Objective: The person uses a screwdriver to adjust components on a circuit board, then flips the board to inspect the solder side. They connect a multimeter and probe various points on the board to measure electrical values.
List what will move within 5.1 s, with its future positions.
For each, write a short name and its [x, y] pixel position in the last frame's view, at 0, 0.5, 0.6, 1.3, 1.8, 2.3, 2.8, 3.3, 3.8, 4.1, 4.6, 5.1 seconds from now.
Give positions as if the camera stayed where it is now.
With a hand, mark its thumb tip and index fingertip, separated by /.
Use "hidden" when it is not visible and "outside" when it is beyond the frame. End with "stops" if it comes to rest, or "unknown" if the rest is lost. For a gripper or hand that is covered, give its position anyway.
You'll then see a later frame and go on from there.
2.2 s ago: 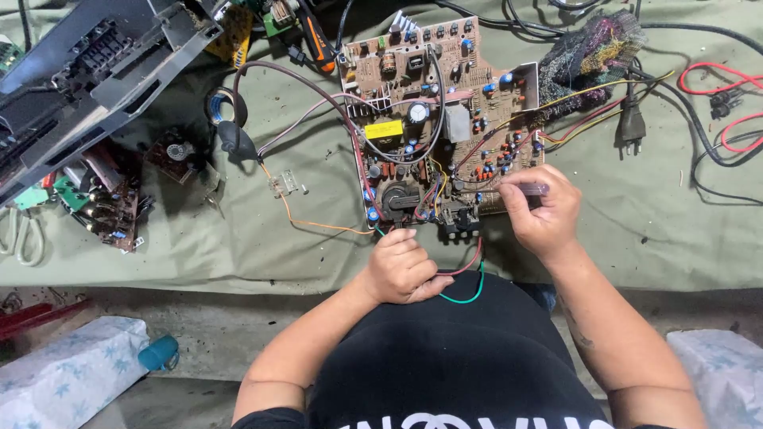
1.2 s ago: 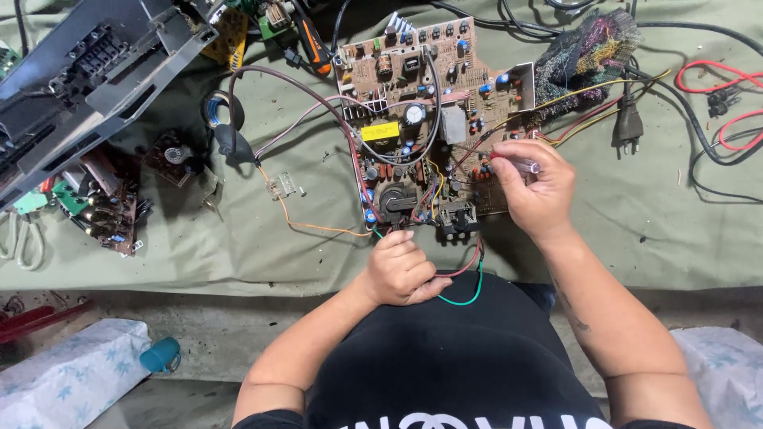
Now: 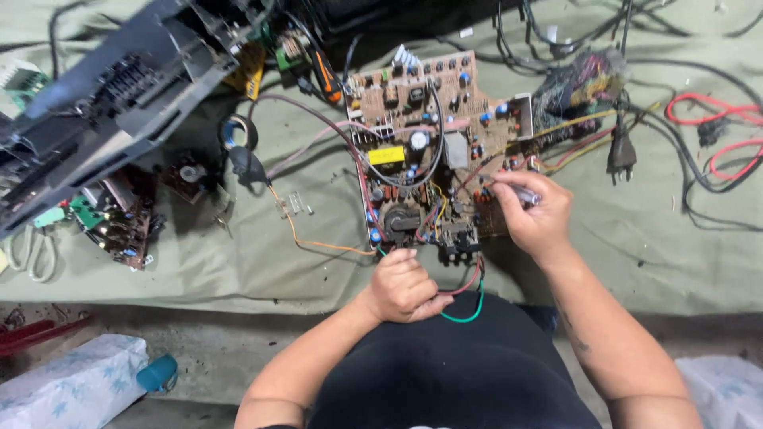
small screwdriver with clear and red handle: [498, 184] [492, 186] [493, 186] [490, 186] [489, 189] [488, 190] [487, 186] [484, 188] [464, 202] stops
right hand: [496, 182]/[496, 178] [491, 187]/[490, 185] [493, 185]/[490, 183] [490, 184]/[488, 182] [489, 186]/[489, 186] [486, 187]/[484, 189] [488, 183]/[488, 183] [481, 187]/[481, 188] [461, 204]/[459, 200] [458, 199]/[459, 195] stops

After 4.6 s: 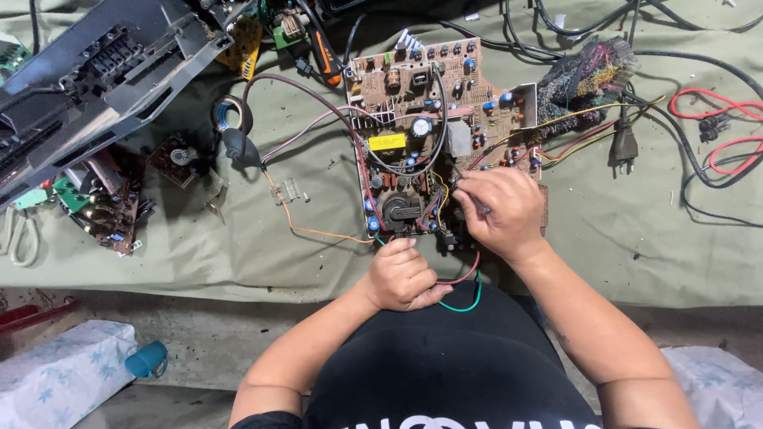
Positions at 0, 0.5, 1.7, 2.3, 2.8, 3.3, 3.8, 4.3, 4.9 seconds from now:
small screwdriver with clear and red handle: [464, 191] [462, 189] [532, 188] [580, 171] [568, 172] [562, 172] [560, 175] [560, 179] [584, 177]
right hand: [455, 191]/[457, 185] [455, 193]/[457, 187] [526, 180]/[523, 183] [592, 163]/[585, 169] [577, 167]/[575, 171] [570, 165]/[567, 170] [571, 165]/[565, 170] [572, 169]/[559, 178] [591, 158]/[575, 178]

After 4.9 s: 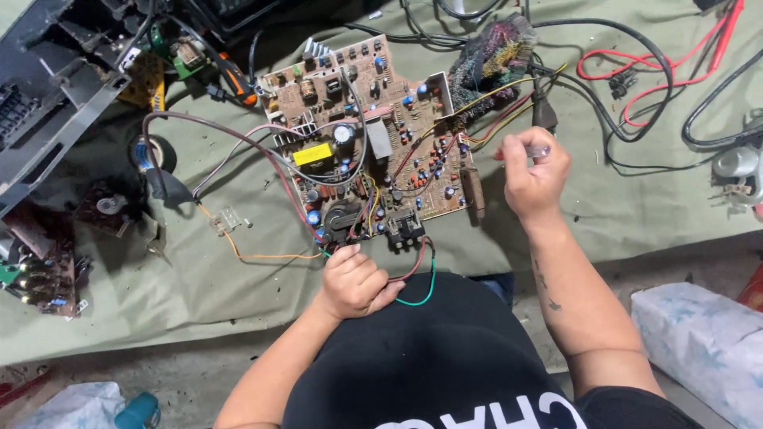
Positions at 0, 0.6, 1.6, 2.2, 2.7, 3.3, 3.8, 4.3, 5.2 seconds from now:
small screwdriver with clear and red handle: [505, 154] [499, 159] [498, 153] [502, 156] [505, 155] [502, 156] [499, 159] [505, 155] [532, 160]
left hand: [400, 281]/[380, 282] [399, 279]/[380, 281] [400, 278]/[379, 280] [399, 280]/[377, 283] [397, 288]/[370, 288] [395, 292]/[368, 293] [395, 293]/[370, 292] [397, 291]/[368, 292] [336, 282]/[330, 267]
right hand: [508, 134]/[498, 155] [491, 142]/[494, 162] [495, 138]/[498, 158] [497, 136]/[496, 158] [513, 134]/[506, 156] [509, 137]/[502, 157] [504, 142]/[498, 160] [510, 135]/[504, 152] [533, 149]/[528, 156]

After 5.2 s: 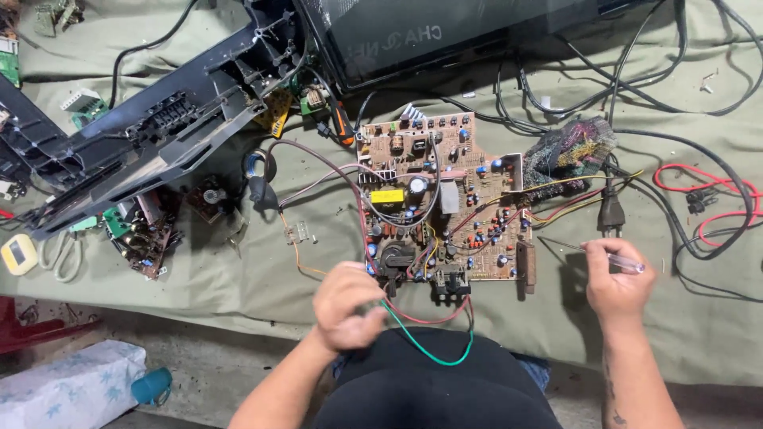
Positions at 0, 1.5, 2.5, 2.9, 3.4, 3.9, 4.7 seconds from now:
brown and green circuit board with wires: [439, 201] [430, 199] [427, 193] [409, 176] [403, 192] [404, 213] [400, 216]
left hand: [386, 311]/[383, 296] [360, 168]/[342, 151] [347, 169]/[341, 164] [292, 191]/[300, 144] [296, 189]/[295, 184] [268, 227]/[287, 168] [343, 327]/[332, 276]
right hand: [594, 242]/[588, 247] [459, 198]/[464, 169] [437, 262]/[456, 208] [424, 243]/[448, 195] [480, 245]/[483, 228] [521, 250]/[570, 198] [494, 216]/[524, 175]

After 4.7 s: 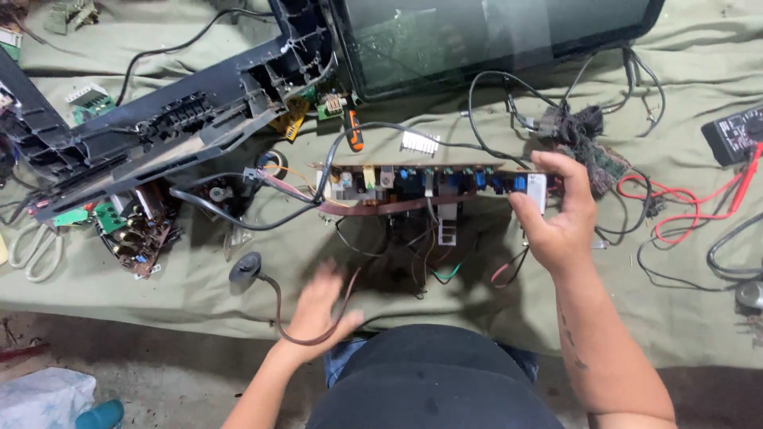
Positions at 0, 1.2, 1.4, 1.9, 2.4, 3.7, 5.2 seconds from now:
brown and green circuit board with wires: [432, 197] [457, 235] [460, 248] [467, 241] [449, 242] [409, 201] [389, 208]
left hand: [360, 314]/[347, 268] [353, 257]/[355, 213] [331, 299]/[356, 225] [361, 373]/[361, 235] [365, 270]/[356, 200] [408, 94]/[424, 93] [396, 202]/[370, 123]
right hand: [517, 192]/[541, 158] [559, 282]/[607, 232] [558, 296]/[553, 236] [569, 266]/[552, 227] [511, 332]/[530, 234] [412, 310]/[411, 271] [446, 229]/[459, 138]

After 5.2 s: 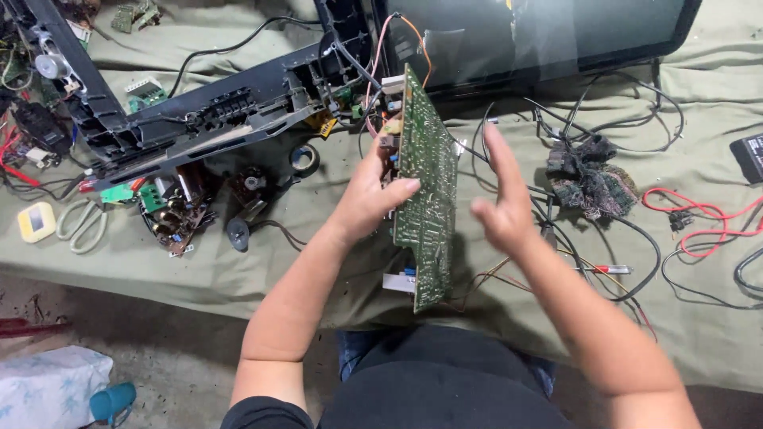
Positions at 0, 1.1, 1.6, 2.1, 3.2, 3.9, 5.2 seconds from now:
brown and green circuit board with wires: [420, 191] [463, 178] [485, 190] [513, 170] [501, 226] [494, 256] [499, 245]
left hand: [427, 184]/[406, 112] [464, 295]/[435, 247] [448, 310]/[426, 245] [400, 232]/[410, 173] [387, 250]/[398, 213] [397, 190]/[396, 178] [397, 177]/[393, 178]
right hand: [472, 214]/[489, 132] [485, 88]/[471, 85] [537, 106]/[524, 103] [608, 136]/[597, 130] [615, 239]/[584, 190] [622, 294]/[572, 233] [619, 274]/[572, 223]

